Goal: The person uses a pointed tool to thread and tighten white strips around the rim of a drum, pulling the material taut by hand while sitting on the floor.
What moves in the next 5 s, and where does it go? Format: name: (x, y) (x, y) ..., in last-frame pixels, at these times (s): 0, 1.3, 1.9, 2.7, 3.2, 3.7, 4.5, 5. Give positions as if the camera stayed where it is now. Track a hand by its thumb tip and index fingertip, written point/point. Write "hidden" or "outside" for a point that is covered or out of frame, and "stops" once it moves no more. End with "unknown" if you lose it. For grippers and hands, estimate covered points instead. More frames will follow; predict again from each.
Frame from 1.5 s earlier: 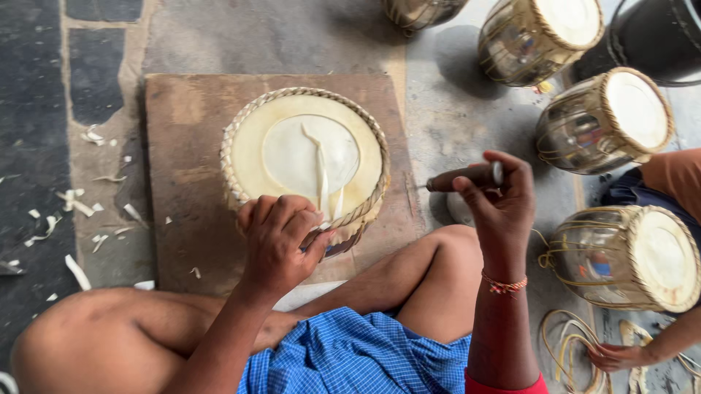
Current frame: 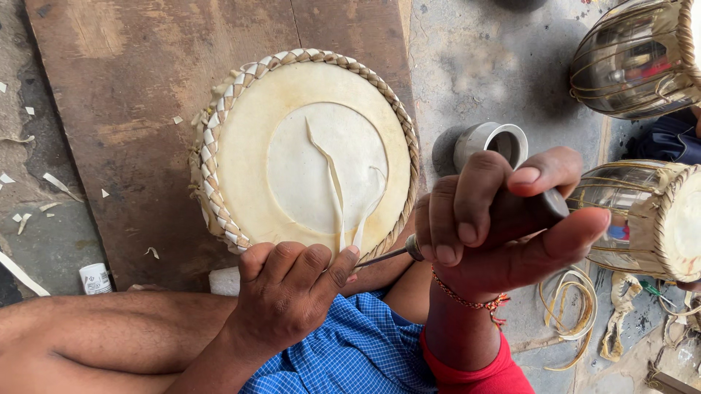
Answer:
wooden-handled awl: (482, 228) (420, 317) (405, 308) (355, 305) (348, 304) (358, 323) (358, 323) (350, 316)
long white hide strip: (333, 181) (333, 181) (333, 181) (333, 181) (344, 214) (354, 289) (365, 300) (334, 281)
left hand: (350, 271)/(352, 247) (348, 267)/(335, 265) (341, 261)/(326, 264) (325, 252)/(320, 254) (324, 221)/(315, 210) (333, 255)/(335, 251) (346, 267)/(330, 268) (307, 243)/(294, 247)
right hand: (611, 217)/(527, 183) (434, 358)/(419, 305) (412, 341)/(410, 309) (359, 314)/(363, 271) (356, 321)/(347, 279) (349, 267)/(341, 271) (371, 290)/(366, 239) (335, 335)/(331, 275)

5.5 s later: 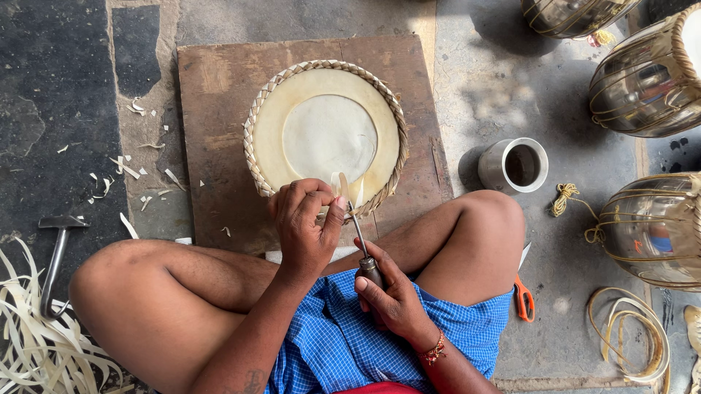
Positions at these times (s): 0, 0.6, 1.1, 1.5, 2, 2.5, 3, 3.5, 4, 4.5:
wooden-handled awl: (370, 270) (366, 269) (372, 268) (367, 294) (377, 292) (377, 292) (377, 292) (377, 292) (376, 292) (443, 158)
long white hide strip: (337, 184) (344, 187) (357, 191) (345, 188) (345, 188) (345, 188) (356, 211) (356, 227) (365, 230) (365, 230)
left hand: (343, 198)/(334, 202) (345, 201)/(336, 207) (357, 212)/(350, 210) (346, 210)/(340, 206) (338, 216)/(342, 207) (341, 220)/(340, 201) (353, 219)/(338, 203) (347, 225)/(336, 207) (347, 214)/(342, 206) (361, 216)/(342, 207)
right hand: (356, 282)/(357, 240) (353, 282)/(357, 240) (371, 275)/(357, 248) (393, 299)/(365, 287) (357, 233)/(360, 212) (428, 213)/(404, 223) (383, 249)/(375, 254) (376, 240)/(368, 252) (398, 288)/(381, 272) (491, 139)/(506, 86)

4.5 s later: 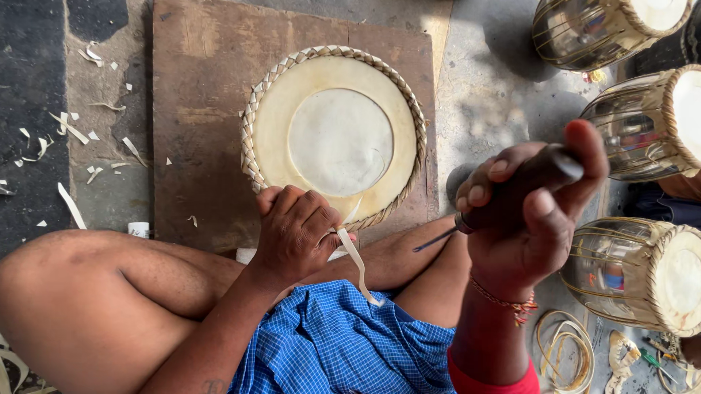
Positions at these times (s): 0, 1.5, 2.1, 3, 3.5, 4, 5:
wooden-handled awl: (493, 210) (418, 254) (413, 287) (395, 287) (375, 294) (382, 287) (380, 285)
long white hide strip: (359, 263) (359, 263) (359, 263) (359, 263) (359, 263) (356, 249) (338, 228)
left hand: (356, 234)/(337, 221) (357, 224)/(345, 214) (348, 226)/(351, 215) (349, 234)/(345, 217) (349, 227)/(346, 214) (344, 226)/(342, 219) (348, 215)/(344, 210)
right hand: (549, 199)/(567, 138) (455, 291)/(456, 267) (422, 323)/(420, 279) (388, 324)/(396, 287) (373, 308)/(380, 274) (373, 314)/(390, 274) (381, 303)/(371, 266)

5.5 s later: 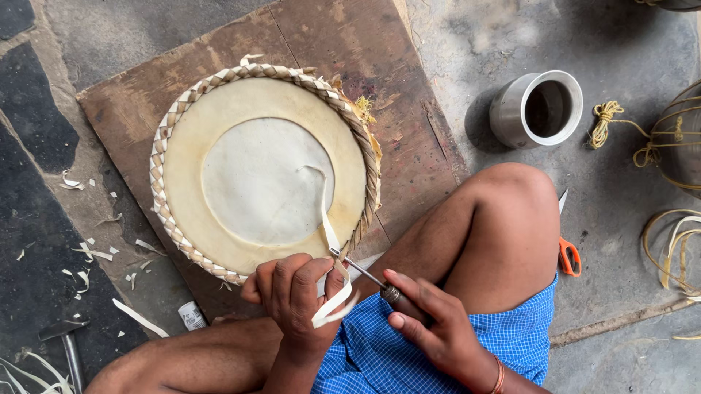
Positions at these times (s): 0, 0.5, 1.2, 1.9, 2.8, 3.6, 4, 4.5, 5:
wooden-handled awl: (396, 298) (377, 289) (383, 316) (383, 316) (376, 298) (370, 298) stops
long white hide strip: (335, 301) (371, 300) (377, 375) (344, 357) (289, 369) (292, 374) (308, 366) (324, 359) (329, 347)
short white hide strip: (326, 219) (326, 219) (359, 269) (334, 251) (313, 262) stops
left hand: (336, 261)/(327, 260) (336, 269)/(353, 266) (339, 255)/(339, 253) (351, 279)/(337, 273) (310, 260)/(297, 262) (310, 269)/(301, 274) (312, 272)/(307, 269) (315, 276)/(312, 269) (312, 265)/(309, 258)
right hand: (392, 319)/(391, 269) (369, 316)/(374, 289) (420, 310)/(404, 267) (365, 264)/(340, 236) (362, 317)/(361, 267) (360, 315)/(356, 268) stops

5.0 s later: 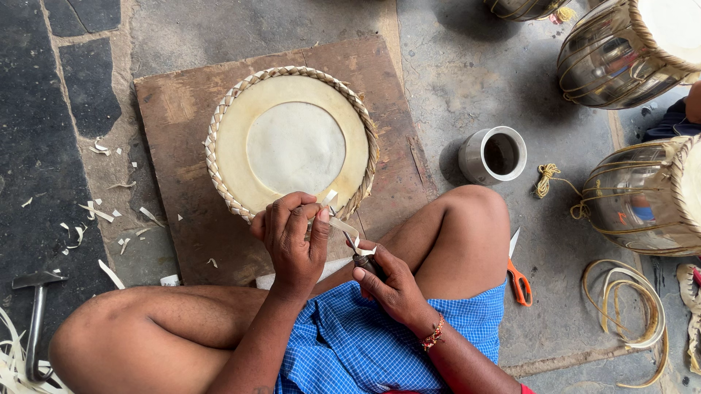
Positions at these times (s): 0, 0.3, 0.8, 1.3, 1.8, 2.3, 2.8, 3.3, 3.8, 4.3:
long white hide strip: (346, 229) (347, 229) (348, 228) (348, 228) (345, 226) (356, 242) (355, 231) (349, 225) (360, 233) (363, 234)
left hand: (326, 210)/(322, 209) (324, 209)/(320, 207) (326, 210)/(323, 207) (326, 208)/(320, 211) (327, 211)/(323, 209) (332, 212)/(326, 210) (326, 209)/(320, 209) (330, 203)/(325, 202) (346, 213)/(343, 211) (365, 223)/(363, 218)
right hand: (356, 271)/(352, 242) (357, 271)/(352, 242) (358, 271)/(353, 243) (356, 272)/(353, 243) (371, 219)/(362, 201) (343, 226)/(355, 221) (395, 221)/(391, 226) (387, 207)/(376, 197) (366, 227)/(371, 223) (373, 231)/(372, 222)

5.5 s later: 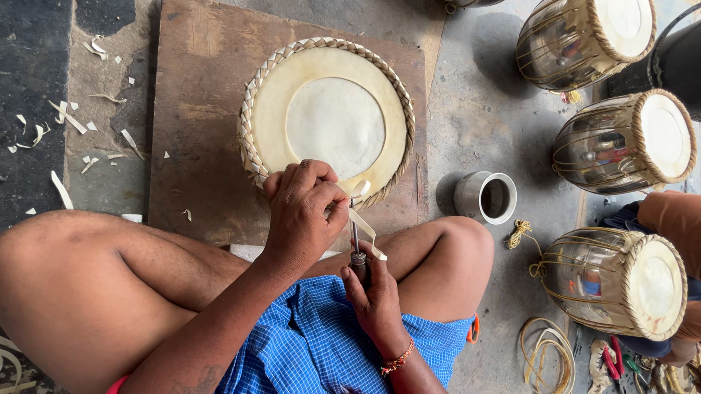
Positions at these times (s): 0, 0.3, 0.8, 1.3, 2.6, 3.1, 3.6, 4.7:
short white hide strip: (363, 188) (363, 188) (363, 188) (363, 188) (361, 174) (366, 176) (360, 174) (350, 181)
right hand: (344, 270)/(356, 240) (337, 271)/(355, 238) (333, 275)/(352, 241) (329, 277)/(351, 241) (357, 194)/(357, 191) (362, 200)/(369, 194) (354, 198)/(357, 196) (353, 201)/(361, 199)

